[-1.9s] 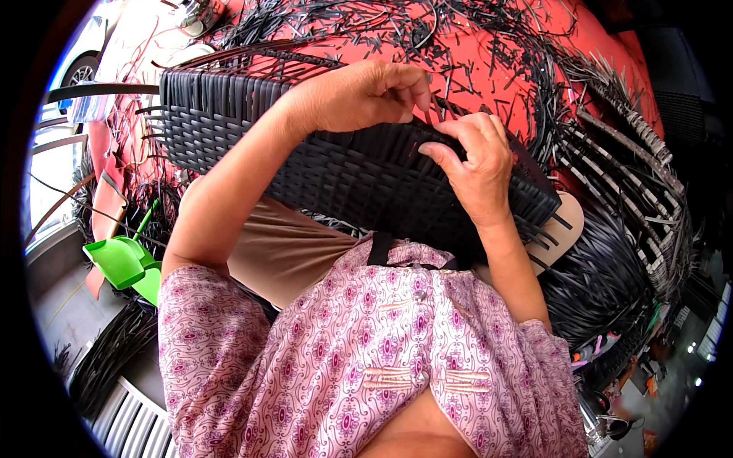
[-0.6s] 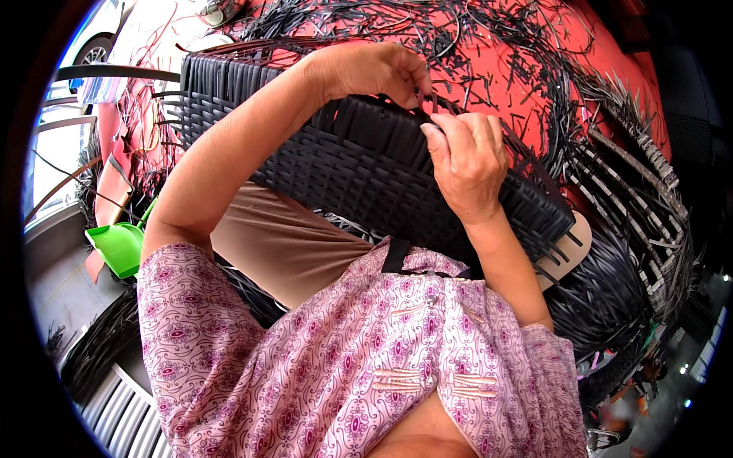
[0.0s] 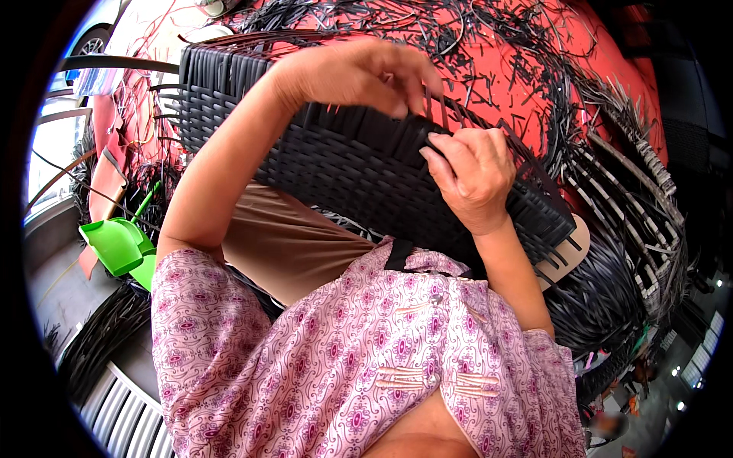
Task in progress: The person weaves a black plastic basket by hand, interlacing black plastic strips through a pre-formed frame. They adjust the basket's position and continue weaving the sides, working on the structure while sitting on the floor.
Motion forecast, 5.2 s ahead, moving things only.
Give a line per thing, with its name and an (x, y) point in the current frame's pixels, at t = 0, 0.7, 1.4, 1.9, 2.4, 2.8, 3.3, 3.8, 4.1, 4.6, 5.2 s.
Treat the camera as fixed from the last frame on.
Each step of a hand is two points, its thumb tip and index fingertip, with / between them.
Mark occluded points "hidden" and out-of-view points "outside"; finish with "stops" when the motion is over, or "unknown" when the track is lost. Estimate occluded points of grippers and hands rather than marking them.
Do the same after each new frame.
black woven basket: (369, 149) (355, 139) (335, 131) (331, 128) (334, 124) (407, 102) (499, 193) (509, 197) (506, 196) (505, 198) (494, 193)
black plastic strip: (428, 109) (402, 88) (366, 72) (353, 71) (332, 69) (332, 69) (332, 69) (496, 155) (499, 159) (478, 182) (432, 142)
left hand: (401, 109)/(437, 97) (390, 86)/(403, 83) (351, 71)/(359, 67) (340, 66)/(345, 62) (221, 32)/(220, 29) (296, 17)/(287, 36) (433, 148)/(433, 137) (485, 154)/(489, 152) (490, 164)/(502, 158) (467, 198)/(486, 187) (360, 91)/(355, 87)
right hand: (433, 147)/(440, 141) (408, 112)/(415, 105) (360, 98)/(363, 74) (360, 94)/(370, 84) (343, 113)/(375, 87) (459, 69)/(481, 57) (527, 180)/(541, 155) (514, 178)/(521, 165) (515, 174)/(517, 166) (507, 191)/(511, 174) (481, 182)/(491, 172)

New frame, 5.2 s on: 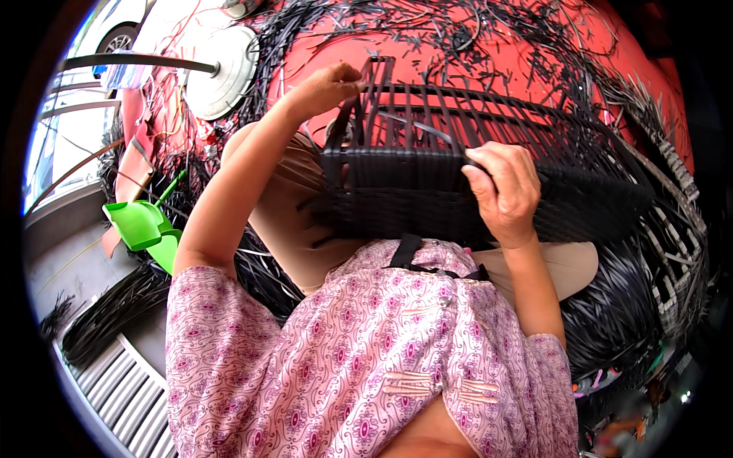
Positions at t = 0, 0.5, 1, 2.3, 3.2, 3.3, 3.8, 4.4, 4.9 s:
black woven basket: (481, 177) (474, 174) (475, 174) (463, 177) (463, 179) (461, 181) (465, 189) (464, 187) (459, 176)
black plastic strip: (418, 126) (430, 129) (464, 140) (352, 130) (458, 137) (453, 139) (450, 152) (440, 162) (414, 125)
left hand: (361, 83)/(359, 80) (380, 106)/(391, 101) (394, 111)/(397, 110) (295, 122)/(296, 110) (430, 141)/(450, 132) (431, 152)/(449, 134) (433, 157)/(457, 114) (430, 165)/(469, 117) (399, 122)/(414, 107)
right hand: (467, 166)/(476, 155) (480, 155)/(484, 147) (496, 150)/(493, 143) (431, 175)/(437, 142) (466, 155)/(463, 124) (458, 172)/(457, 128) (454, 167)/(455, 130) (451, 174)/(455, 142) (429, 164)/(430, 154)

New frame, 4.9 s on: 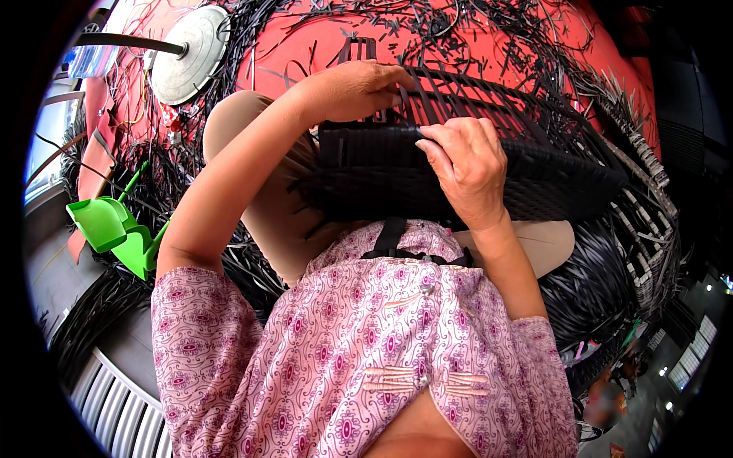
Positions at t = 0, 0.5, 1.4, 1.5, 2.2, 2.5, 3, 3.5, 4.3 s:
black plastic strip: (404, 105) (402, 110) (349, 133) (354, 132) (389, 111) (384, 106) (368, 109) (345, 113) (325, 118)
left hand: (394, 100)/(409, 86) (394, 106)/(396, 95) (329, 146)/(343, 114) (332, 126)/(345, 98) (360, 101)/(377, 83) (366, 103)/(385, 85) (355, 91)/(359, 74) (326, 107)/(328, 79) (279, 102)/(268, 90)
right hand: (428, 143)/(433, 133) (428, 146)/(433, 131) (368, 162)/(368, 138) (375, 150)/(376, 133) (408, 119)/(412, 122) (399, 120)/(403, 122) (382, 131)/(388, 112) (367, 120)/(366, 105) (380, 140)/(388, 122)

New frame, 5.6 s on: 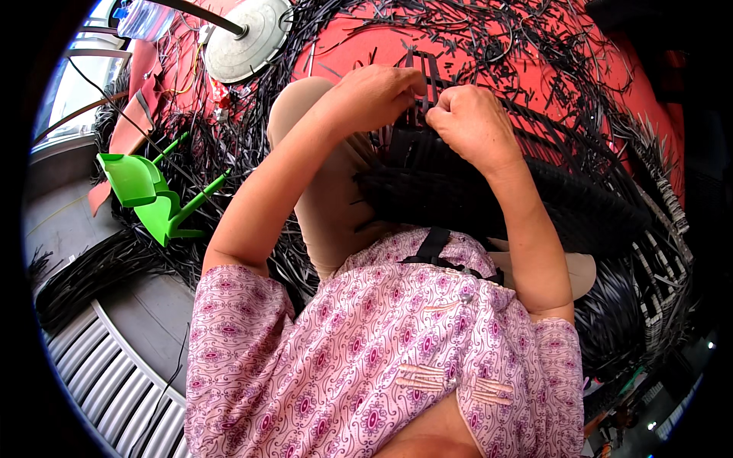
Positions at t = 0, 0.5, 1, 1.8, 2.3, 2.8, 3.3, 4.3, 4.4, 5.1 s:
black woven basket: (515, 172) (515, 172) (515, 172) (515, 172) (504, 168) (507, 172) (507, 177) (520, 178) (526, 177) (529, 185)
black plastic strip: (424, 109) (427, 110) (423, 111) (423, 122) (416, 126) (404, 129) (377, 159) hidden hidden hidden
left hand: (408, 99)/(418, 93) (407, 98)/(417, 101) (415, 103)/(414, 98) (415, 113)/(417, 115) (401, 103)/(396, 110) (390, 112)/(393, 120) (349, 157)/(352, 160) (451, 200)/(472, 178) (452, 200)/(473, 178) (445, 191)/(463, 171)
right hand: (438, 112)/(446, 116) (434, 115)/(444, 123) (433, 114)/(442, 124) (430, 110)/(442, 120) (415, 149)/(434, 124) (424, 146)/(425, 125) (421, 166)/(420, 148) (541, 207)/(554, 194) (553, 207)/(566, 195) (600, 217)/(609, 216)

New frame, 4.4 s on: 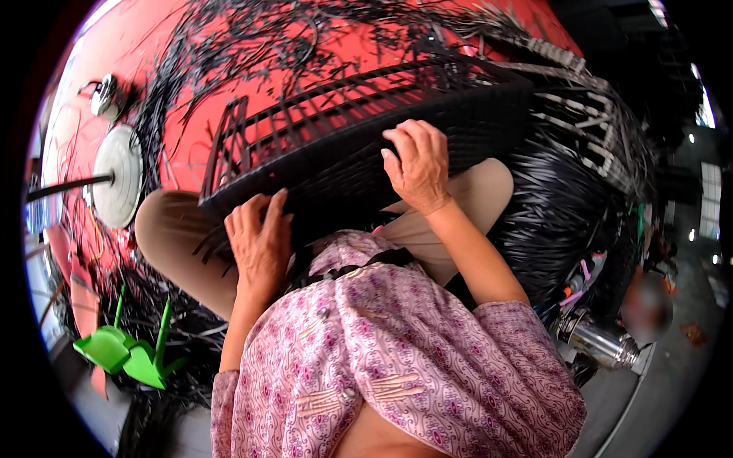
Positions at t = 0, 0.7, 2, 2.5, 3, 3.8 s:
black woven basket: (361, 143) (382, 144) (397, 128) (389, 114) (325, 78) (278, 154)
left hand: (286, 219)/(283, 191) (279, 215)/(276, 190) (200, 308)/(196, 306) (276, 371)/(274, 369) (269, 357)/(269, 358) (192, 353)/(190, 351)
right hand: (390, 152)/(390, 133) (458, 121)/(465, 113) (548, 80)/(557, 91) (549, 89)/(555, 100) (541, 105)/(539, 115) (496, 143)/(527, 125)

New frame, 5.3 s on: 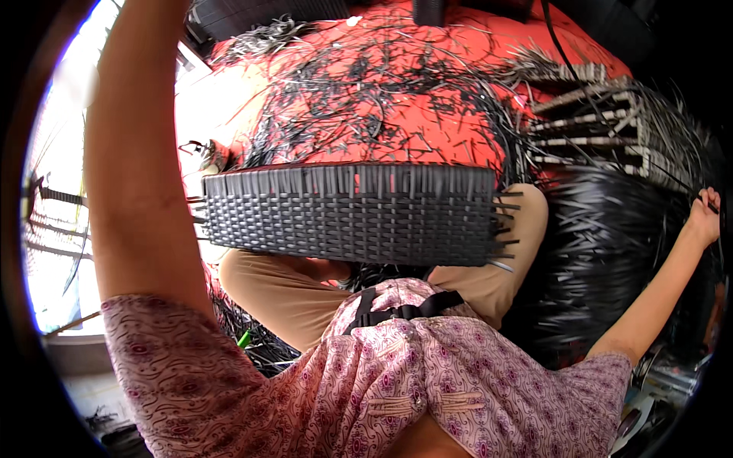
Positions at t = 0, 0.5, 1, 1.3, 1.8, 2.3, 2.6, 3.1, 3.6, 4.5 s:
black woven basket: (349, 212) (357, 207) (352, 229) (350, 222) stops
long black plastic strip: (578, 80) (543, 114) (471, 180) (455, 155) (445, 186) (438, 199) (452, 221) (447, 175) (472, 174) (472, 193)
right hand: (725, 203)/(722, 185) (617, 137)/(610, 129) (535, 183)/(525, 163) (524, 177)/(511, 155) (537, 201)/(530, 177) (465, 231)/(470, 196) (465, 231)/(470, 216) (477, 192)/(470, 183) (506, 179)/(500, 174) (502, 197)/(500, 193)

